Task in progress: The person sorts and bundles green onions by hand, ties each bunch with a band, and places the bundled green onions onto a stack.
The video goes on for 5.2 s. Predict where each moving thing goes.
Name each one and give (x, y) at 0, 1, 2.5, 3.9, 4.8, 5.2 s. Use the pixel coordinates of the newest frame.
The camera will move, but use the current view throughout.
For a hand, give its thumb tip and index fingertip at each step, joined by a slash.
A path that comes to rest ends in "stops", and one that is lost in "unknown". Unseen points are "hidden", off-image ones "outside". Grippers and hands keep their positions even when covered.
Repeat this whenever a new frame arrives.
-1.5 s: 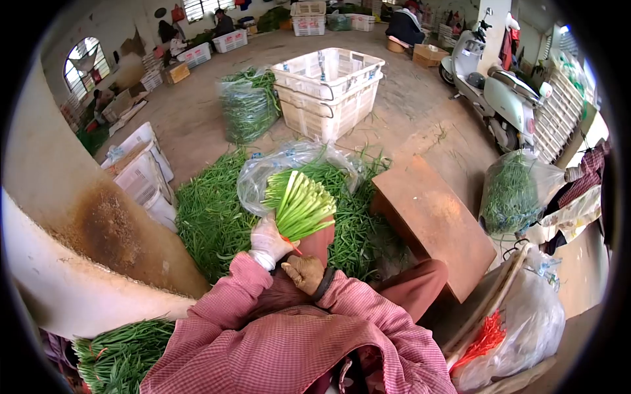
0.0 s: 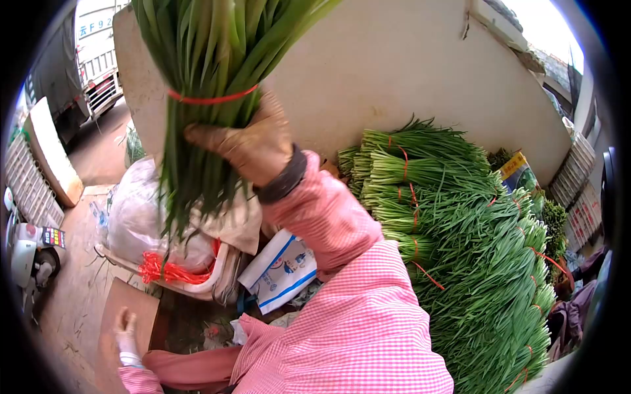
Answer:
tied bunch of green onions: (212, 84) (432, 202) hidden hidden hidden hidden
red band: (212, 99) (401, 197) hidden hidden hidden hidden
red band: hidden hidden (137, 231) (118, 344) stops
left hand: (132, 317)/(124, 307) (178, 362)/(180, 364) (135, 388)/(133, 386) outside outside unknown
right hand: (190, 140)/(215, 72) (456, 203)/(474, 199) (111, 215)/(109, 210) outside outside unknown

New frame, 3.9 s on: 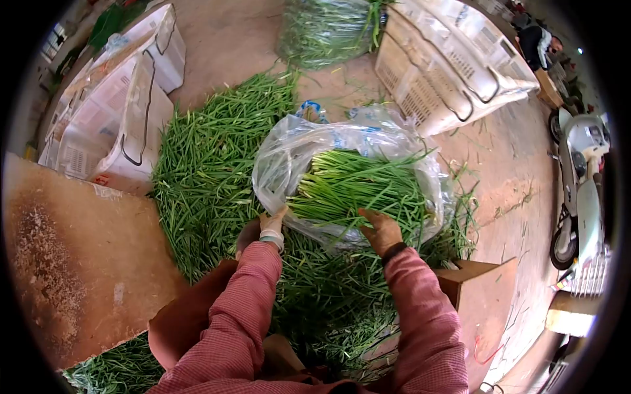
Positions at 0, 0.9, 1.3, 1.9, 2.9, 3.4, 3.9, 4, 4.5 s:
bunch of green onions: hidden (340, 240) (377, 220) (153, 370) outside outside (225, 386) (211, 368) (202, 382)
clear plastic bag of green onions: (350, 182) (334, 192) (366, 249) stops
left hand: (282, 208)/(264, 214) (272, 243)/(266, 232) (301, 229)/(281, 203) (153, 374)/(173, 320) outside outside outside outside/(187, 391) outside
right hand: (362, 228)/(361, 211) (314, 249)/(310, 235) (384, 212)/(375, 204) (141, 385)/(63, 315) (323, 388)/(294, 372) outside/(293, 389) (349, 364)/(329, 364) (330, 353)/(350, 335) (316, 374)/(340, 351)

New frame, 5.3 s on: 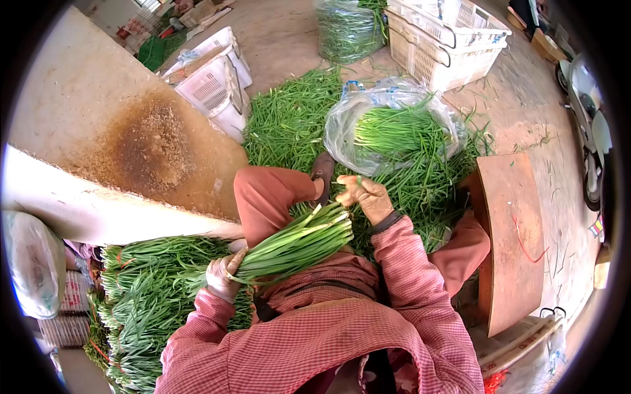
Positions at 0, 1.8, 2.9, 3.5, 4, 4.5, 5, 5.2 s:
bunch of green onions: (294, 247) (275, 201) (331, 231) (329, 230) (328, 228) (325, 227) (329, 228) (340, 228)
left hand: (241, 265)/(243, 250) (221, 232)/(226, 208) (317, 264)/(325, 240) (307, 247)/(320, 236) (308, 245)/(320, 236) (302, 240)/(318, 234) (307, 244)/(322, 233) (326, 264)/(333, 235)
right hand: (349, 184)/(339, 180) (403, 202)/(415, 200) (365, 215)/(370, 194) (407, 175)/(409, 172) (393, 165)/(400, 148) (398, 173)/(405, 155) (391, 226)/(389, 199) (375, 193)/(350, 187)

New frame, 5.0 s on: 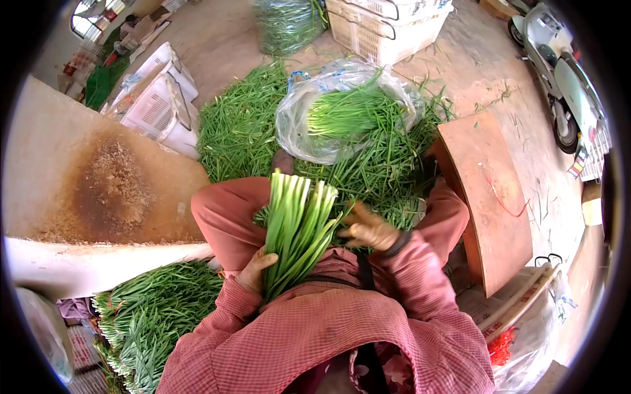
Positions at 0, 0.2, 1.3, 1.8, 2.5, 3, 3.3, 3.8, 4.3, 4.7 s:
bunch of green onions: (296, 232) (306, 231) (287, 234) (287, 233) (284, 233) (282, 233) (292, 232) (309, 230) (292, 240) (268, 195)
left hand: (276, 255)/(290, 238) (300, 271)/(302, 238) (281, 277)/(298, 254) (275, 275)/(300, 255) (277, 272)/(296, 252) (275, 271)/(296, 244) (287, 274)/(292, 243) (306, 274)/(295, 227) (301, 229)/(326, 206) (268, 132)/(273, 108)
right hand: (358, 218)/(351, 189) (334, 188)/(308, 186) (335, 196)/(325, 186) (338, 189)/(333, 191) (379, 147)/(386, 137) (309, 229)/(301, 214) (319, 210)/(316, 183) (322, 213)/(307, 183) (301, 214)/(302, 172) (272, 200)/(269, 168)

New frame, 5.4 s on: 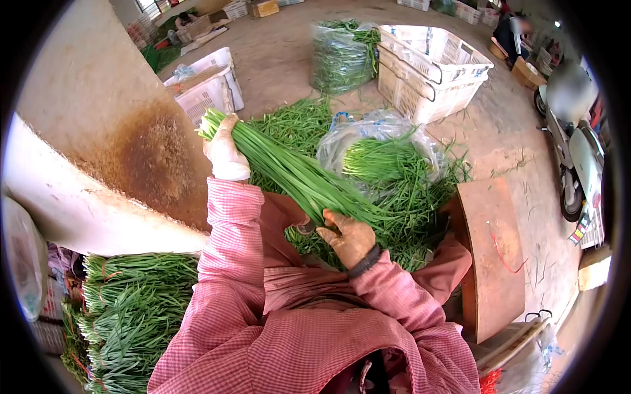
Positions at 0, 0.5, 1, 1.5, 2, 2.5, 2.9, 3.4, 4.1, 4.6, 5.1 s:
bunch of green onions: (291, 172) (292, 184) (252, 176) (251, 180) (308, 202) (352, 189) (364, 189) (330, 154) (468, 192) (498, 277) (511, 253)
left hand: (235, 117)/(223, 115) (243, 139)/(228, 125) (207, 181)/(221, 141) (246, 204)/(258, 164) (312, 226)/(329, 193) (358, 216)/(363, 188) (357, 215)/(370, 192) (332, 146)/(335, 135) (454, 203)/(451, 176) (366, 157)/(367, 153) (354, 157)/(351, 155)
right hand: (318, 233)/(323, 217) (362, 251)/(378, 210) (294, 204)/(288, 156) (251, 218)/(247, 204) (349, 147)/(343, 136) (348, 105)/(347, 102) (506, 36)/(500, 37) (411, 156)/(429, 122) (461, 211)/(456, 191) (499, 266)/(512, 264) (438, 185)/(443, 165)

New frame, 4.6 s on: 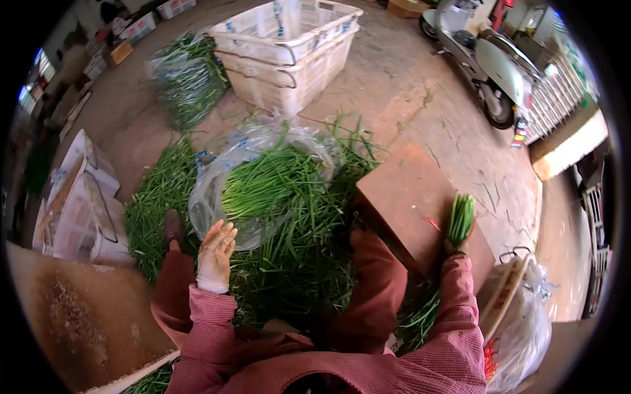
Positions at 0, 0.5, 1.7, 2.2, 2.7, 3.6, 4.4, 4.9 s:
bunch of green onions: (451, 251) (455, 223) stops
bunch of green onions: hidden hidden (268, 199) (278, 202) (265, 173) (119, 316) (211, 364) (207, 375)
left hand: (218, 235)/(221, 223) (228, 203)/(226, 199) (214, 204)/(208, 198) (224, 203)/(223, 195) (228, 217)/(227, 211) (124, 328)/(125, 303) outside outside
right hand: (446, 238)/(462, 228) (333, 194)/(330, 166) (245, 220)/(235, 203) (256, 225)/(246, 218) (248, 163)/(247, 164) (120, 347)/(82, 291) (205, 274)/(188, 273) (217, 352)/(220, 352)

